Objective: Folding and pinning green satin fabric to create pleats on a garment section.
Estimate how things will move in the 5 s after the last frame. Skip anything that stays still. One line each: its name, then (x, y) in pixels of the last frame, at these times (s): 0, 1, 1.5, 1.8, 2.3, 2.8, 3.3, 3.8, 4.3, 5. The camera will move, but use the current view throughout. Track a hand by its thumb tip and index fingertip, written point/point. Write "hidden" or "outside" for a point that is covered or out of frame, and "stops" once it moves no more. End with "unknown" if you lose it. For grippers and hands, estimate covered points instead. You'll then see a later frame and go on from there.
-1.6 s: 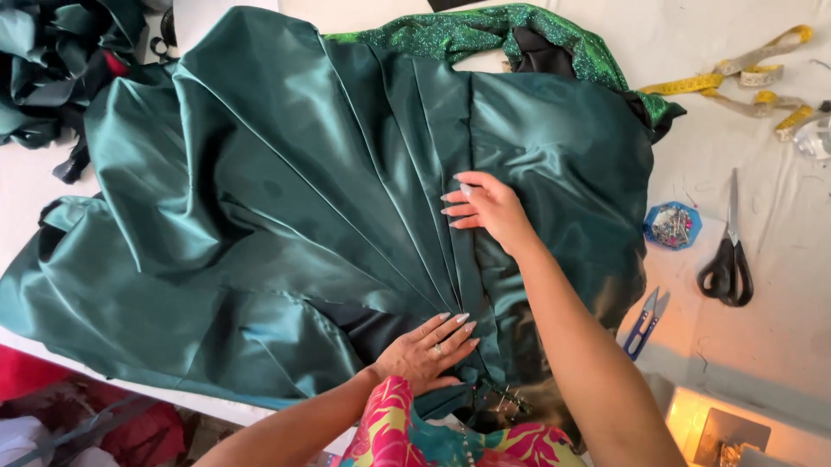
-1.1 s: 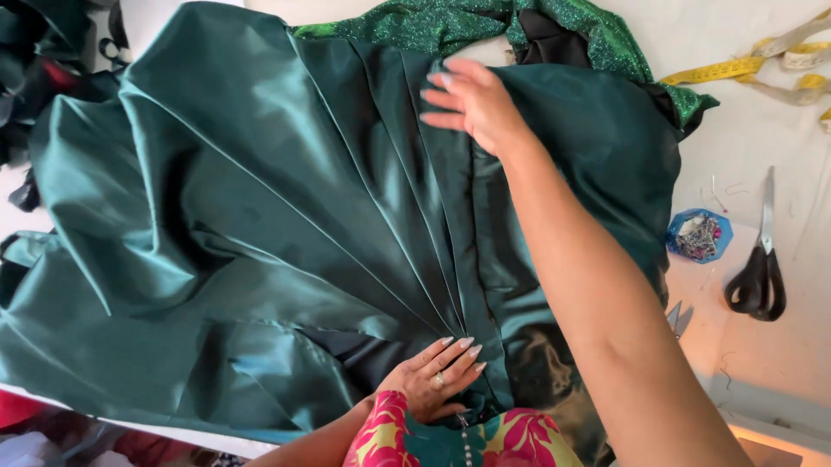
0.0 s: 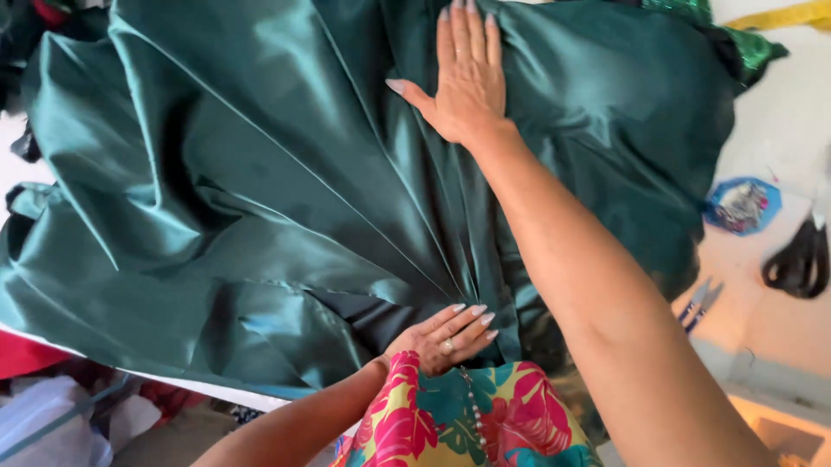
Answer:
green satin dress: (357, 175) (363, 207) (366, 208) (368, 204) (372, 206) (377, 200) (374, 198) (373, 194) (377, 198) (373, 184)
left hand: (460, 342)/(495, 334) (470, 371)/(488, 341) (457, 359)/(480, 335) (456, 358)/(479, 336) (450, 337)/(457, 328) (388, 286)/(391, 289) (276, 250)/(286, 249) (210, 234)/(219, 228) (78, 226)/(84, 194) outside
right hand: (393, 81)/(445, 11) (496, 344)/(507, 353) (497, 335)/(506, 351) (497, 335)/(518, 327) (493, 340)/(514, 334) (476, 338)/(497, 333) (477, 339)/(497, 334) (479, 339)/(498, 334) (477, 341)/(496, 344) (467, 338)/(486, 333)

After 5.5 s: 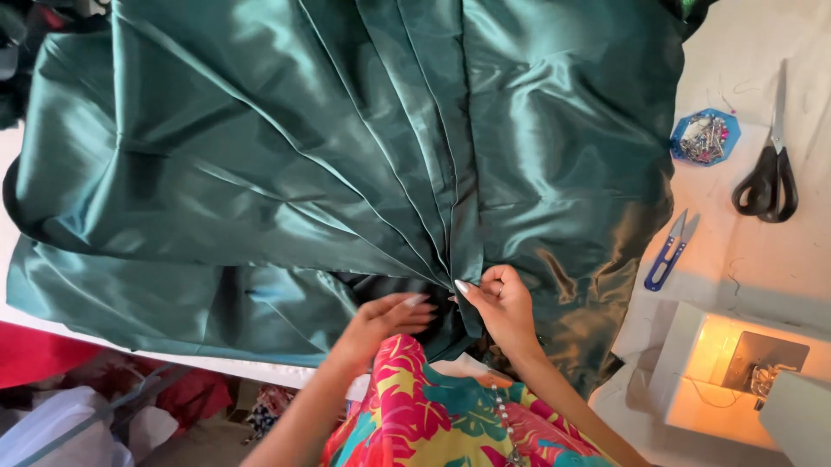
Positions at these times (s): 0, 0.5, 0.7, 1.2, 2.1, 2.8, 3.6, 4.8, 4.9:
green satin dress: (366, 160) (361, 163) (363, 166) (361, 163) (363, 160) (362, 161) (360, 159) (360, 177) (360, 176)
left hand: (416, 298)/(424, 299) (458, 252)/(455, 272) (458, 253)/(452, 271) (449, 255)/(453, 258) (472, 272)/(462, 275) (478, 291)/(470, 273) (479, 290)/(469, 276) (474, 209)/(462, 204) (457, 196)/(451, 186)
right hand: (463, 285)/(482, 282) (459, 284)/(476, 281) (477, 284)/(486, 283) (506, 278)/(509, 279) (501, 279)/(505, 281) (502, 283)/(514, 277) (494, 289)/(497, 278) (457, 307)/(455, 294) (536, 265)/(535, 253)

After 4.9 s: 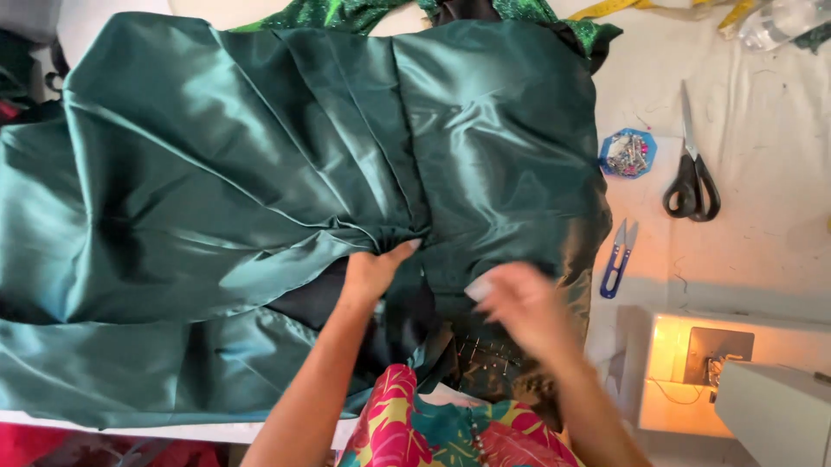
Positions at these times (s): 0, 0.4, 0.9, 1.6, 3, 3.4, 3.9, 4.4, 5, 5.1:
green satin dress: (314, 227) (319, 223) (325, 208) (335, 196) stops
blue thread snips: (618, 259) (614, 259) (656, 245) (450, 268) (443, 259) stops
left hand: (409, 235)/(403, 225) (415, 240)/(423, 248) (419, 218)/(421, 218) (426, 214)/(420, 213) (419, 216)/(414, 212) (419, 214)/(416, 211) (414, 215)/(413, 213) (416, 212)/(415, 214) stops
right hand: (491, 291)/(489, 279) (604, 253)/(639, 252) (663, 249)/(661, 249) (453, 237)/(427, 261) (443, 226)/(425, 255) stops

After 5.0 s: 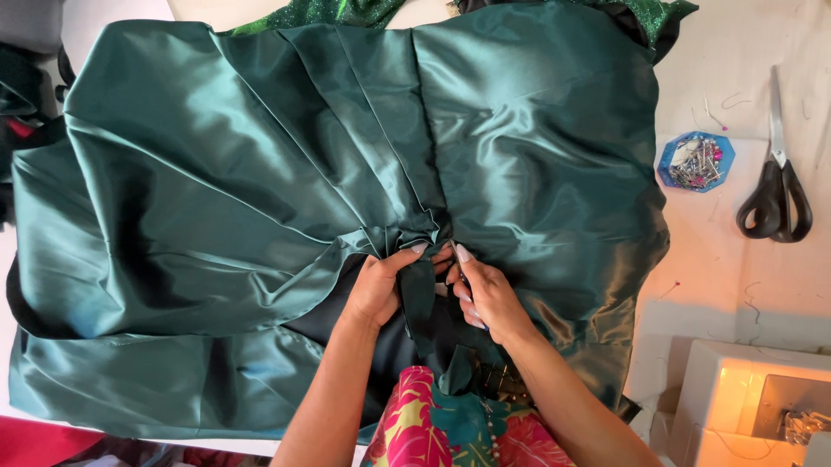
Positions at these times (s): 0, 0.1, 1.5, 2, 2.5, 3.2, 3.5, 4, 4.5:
left hand: (441, 247)/(440, 245) (441, 246)/(439, 244) (425, 246)/(432, 237) (400, 251)/(426, 245) (408, 235)/(428, 234) (414, 234)/(428, 234) (413, 235)/(429, 234) (414, 236)/(429, 233) (399, 247)/(437, 236)

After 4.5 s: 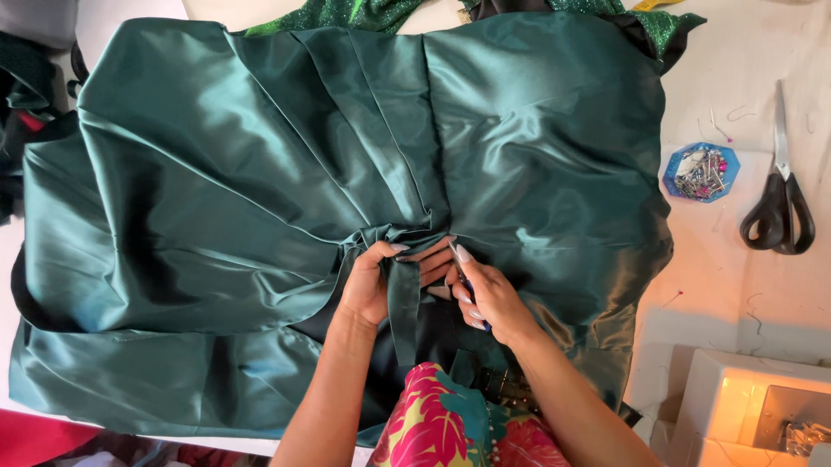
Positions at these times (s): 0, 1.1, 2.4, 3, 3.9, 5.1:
blue thread snips: (467, 284) (457, 272) (457, 272) (454, 269) stops
left hand: (407, 249)/(445, 239) (388, 238)/(396, 239) (384, 243)/(398, 240) (382, 241)/(394, 241) (383, 245)/(401, 239) (373, 245)/(411, 228)
right hand: (463, 248)/(450, 283) (457, 235)/(438, 271) (459, 235)/(439, 268) (456, 232)/(436, 264) stops

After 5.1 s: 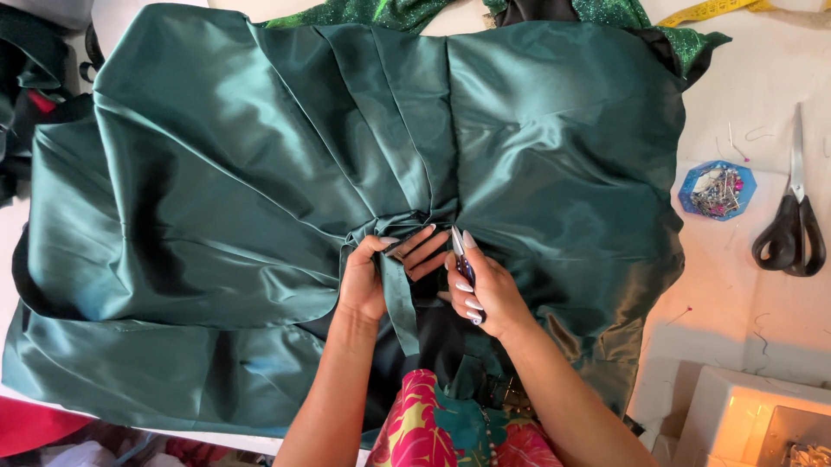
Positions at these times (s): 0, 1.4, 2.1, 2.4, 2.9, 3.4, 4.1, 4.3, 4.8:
green satin dress: (352, 223) (352, 224) (353, 224) (353, 225) (350, 224) (348, 226) (346, 200) stops
blue thread snips: (466, 271) (463, 268) (463, 266) (463, 267) (485, 261) (481, 235) (464, 241) stops
left hand: (388, 247)/(427, 231) (391, 249)/(429, 233) (388, 250)/(430, 231) (389, 249)/(430, 232) (386, 238)/(410, 229) (378, 167)/(397, 164) stops
right hand: (469, 236)/(448, 266) (468, 231)/(445, 260) (467, 231)/(445, 260) (468, 231)/(447, 259) (499, 230)/(459, 267) (483, 217)/(460, 241) (468, 211)/(450, 237) stops

